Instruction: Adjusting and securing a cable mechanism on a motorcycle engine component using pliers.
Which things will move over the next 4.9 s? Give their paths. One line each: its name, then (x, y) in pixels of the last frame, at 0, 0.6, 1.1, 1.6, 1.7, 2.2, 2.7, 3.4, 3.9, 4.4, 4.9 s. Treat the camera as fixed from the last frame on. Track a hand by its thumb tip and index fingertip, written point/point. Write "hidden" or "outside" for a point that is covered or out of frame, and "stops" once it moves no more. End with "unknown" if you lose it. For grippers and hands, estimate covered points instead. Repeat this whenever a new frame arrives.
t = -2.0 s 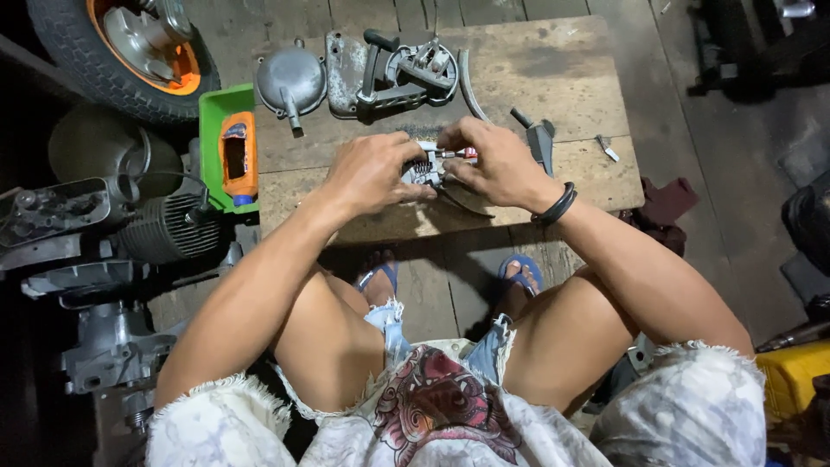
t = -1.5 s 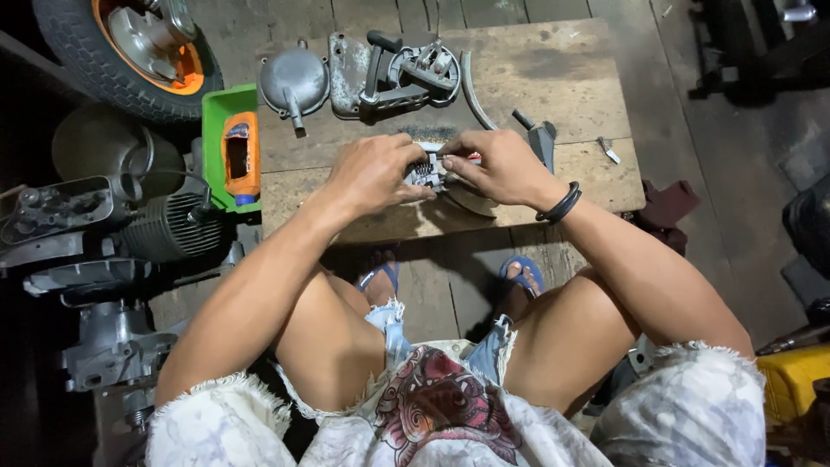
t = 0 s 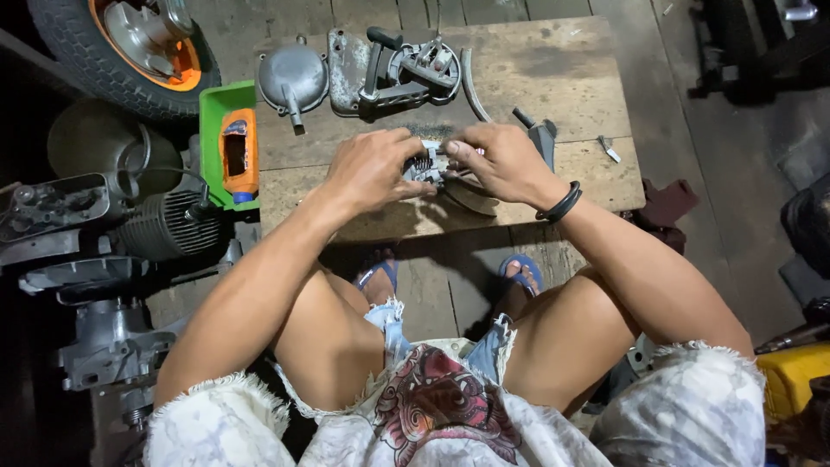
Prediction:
gray metal gear selector housing: (423, 166) (424, 167) (423, 165) (418, 174) (417, 183) (407, 185) (418, 166) (426, 160) (425, 159) (425, 159) (422, 150)
small metal cable adjuster bolt: (446, 149) (451, 153) (446, 152) hidden hidden hidden (447, 143) (452, 143) (453, 142) (456, 142) (458, 133)
left hand: (423, 188)/(416, 157) (424, 188)/(421, 158) (419, 186)/(418, 156) (436, 186)/(425, 162) (429, 194)/(423, 172) (417, 171)/(422, 171) (427, 174)/(421, 153) (430, 174)/(424, 145) (432, 175)/(426, 146) (431, 172)/(425, 145) (424, 171)/(422, 137)
right hand: (450, 144)/(458, 153) (454, 162)/(453, 144) (448, 150)/(464, 162) (450, 157)/(466, 148) (449, 150)/(468, 150) (449, 155)/(448, 92) (453, 154)/(451, 141) (453, 148)/(451, 134) (464, 140)/(460, 130) (460, 152)/(461, 138) (462, 144)/(462, 126)

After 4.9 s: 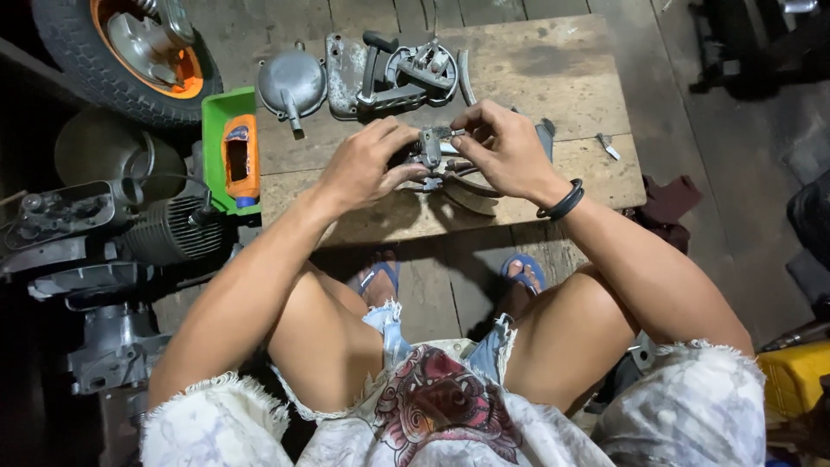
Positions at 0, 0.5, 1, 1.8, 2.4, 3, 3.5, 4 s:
gray metal gear selector housing: (420, 149) (415, 148) (408, 142) (419, 156) (417, 157) (420, 138) (386, 162) (388, 188)
small metal cable adjuster bolt: (455, 132) (461, 127) (458, 135) (439, 157) (439, 163) (450, 143) (456, 140) (447, 149)
left hand: (422, 171)/(420, 136) (426, 164)/(416, 134) (422, 157)/(413, 124) (426, 166)/(422, 141) (419, 168)/(416, 140) (416, 151)/(415, 115) (391, 174)/(376, 159) (390, 197)/(379, 183)
right hand: (460, 143)/(459, 125) (465, 139)/(464, 121) (456, 142)/(458, 136) (444, 162)/(447, 166) (447, 167)/(448, 158) (457, 145)/(456, 147) (459, 143)/(470, 151) (451, 152)/(459, 151)

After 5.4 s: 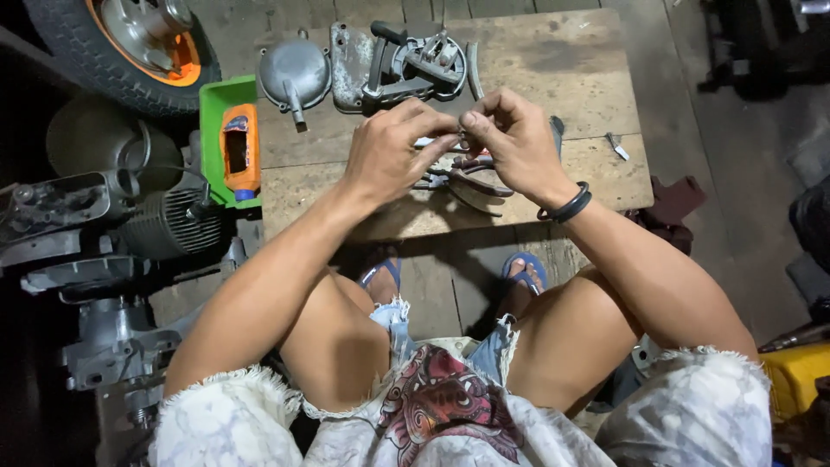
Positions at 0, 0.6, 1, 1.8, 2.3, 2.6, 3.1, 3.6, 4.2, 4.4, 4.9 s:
right hand: (467, 120)/(472, 122) (479, 130)/(475, 133) (476, 135)/(475, 138) (476, 135)/(474, 137) (477, 134)/(474, 136) (478, 134)/(474, 137) (478, 134)/(476, 135) (479, 135)/(475, 139) (472, 134)/(471, 137) stops

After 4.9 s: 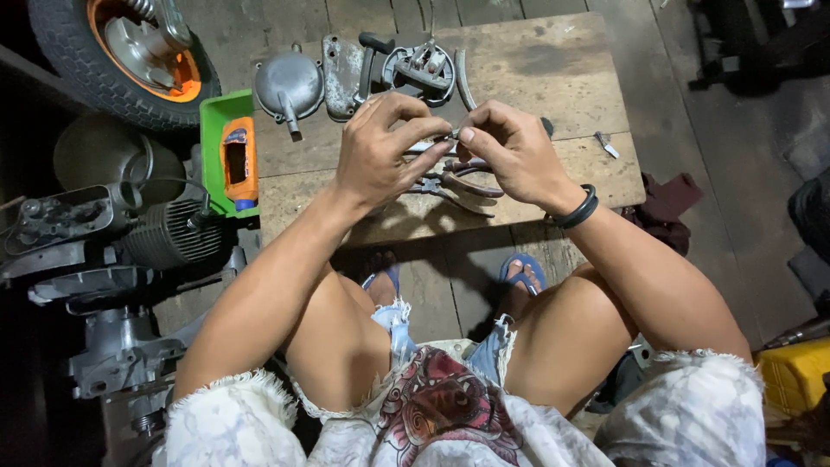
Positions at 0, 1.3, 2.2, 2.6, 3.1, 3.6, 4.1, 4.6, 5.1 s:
left hand: (445, 139)/(446, 129) (436, 138)/(436, 115) (437, 129)/(442, 101) (441, 130)/(446, 108) (441, 133)/(444, 119) (441, 130)/(440, 119) stops

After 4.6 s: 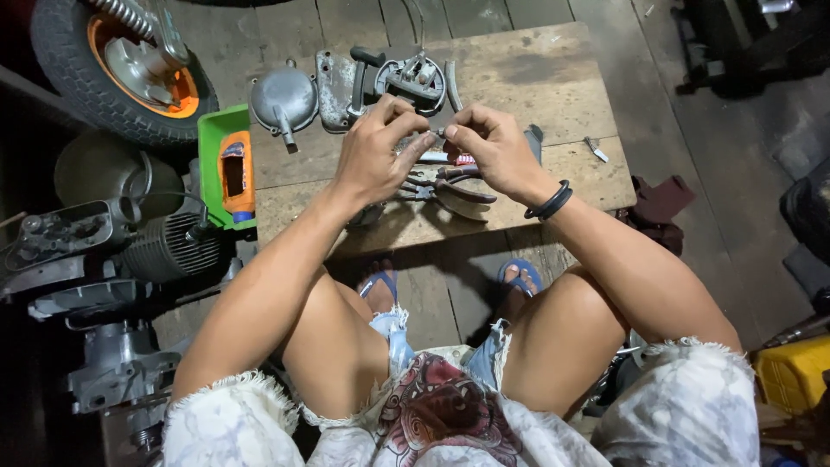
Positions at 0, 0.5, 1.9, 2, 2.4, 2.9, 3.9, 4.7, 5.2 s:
left hand: (431, 134)/(426, 131) (431, 138)/(426, 132) (428, 139)/(429, 127) (430, 139)/(431, 127) (429, 139)/(429, 129) (429, 137)/(428, 127) (429, 146)/(432, 139) stops
right hand: (448, 132)/(445, 138) (447, 132)/(444, 140) (447, 141)/(444, 126) (450, 128)/(440, 137) (445, 143)/(446, 125) (444, 149)/(446, 124) (444, 152)/(440, 130) (443, 146)/(446, 134) (454, 154)/(448, 136)

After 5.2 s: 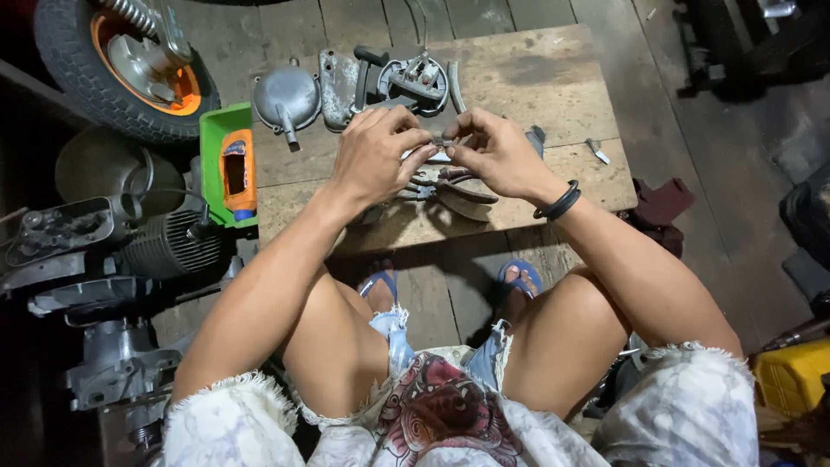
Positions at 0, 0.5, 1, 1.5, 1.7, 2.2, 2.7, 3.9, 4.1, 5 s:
small metal cable adjuster bolt: (441, 141) (439, 140) (443, 138) (442, 140) (443, 142) (438, 139) (440, 133) (451, 151) (446, 143) (592, 139)
left hand: (430, 147)/(428, 138) (432, 143)/(431, 134) (432, 143)/(430, 135) (427, 140)/(417, 154) (430, 142)/(420, 149) (424, 138)/(417, 170) (430, 151)/(422, 107) (369, 177)/(364, 172) (370, 157)/(378, 146) (556, 147)/(555, 142)
right hand: (456, 154)/(450, 136) (442, 146)/(447, 136) (452, 136)/(447, 143) (443, 152)/(442, 126) (454, 127)/(449, 151) (449, 147)/(447, 142) (453, 143)/(454, 134) (453, 154)/(453, 146) (450, 149)/(450, 138) (591, 146)/(596, 136)

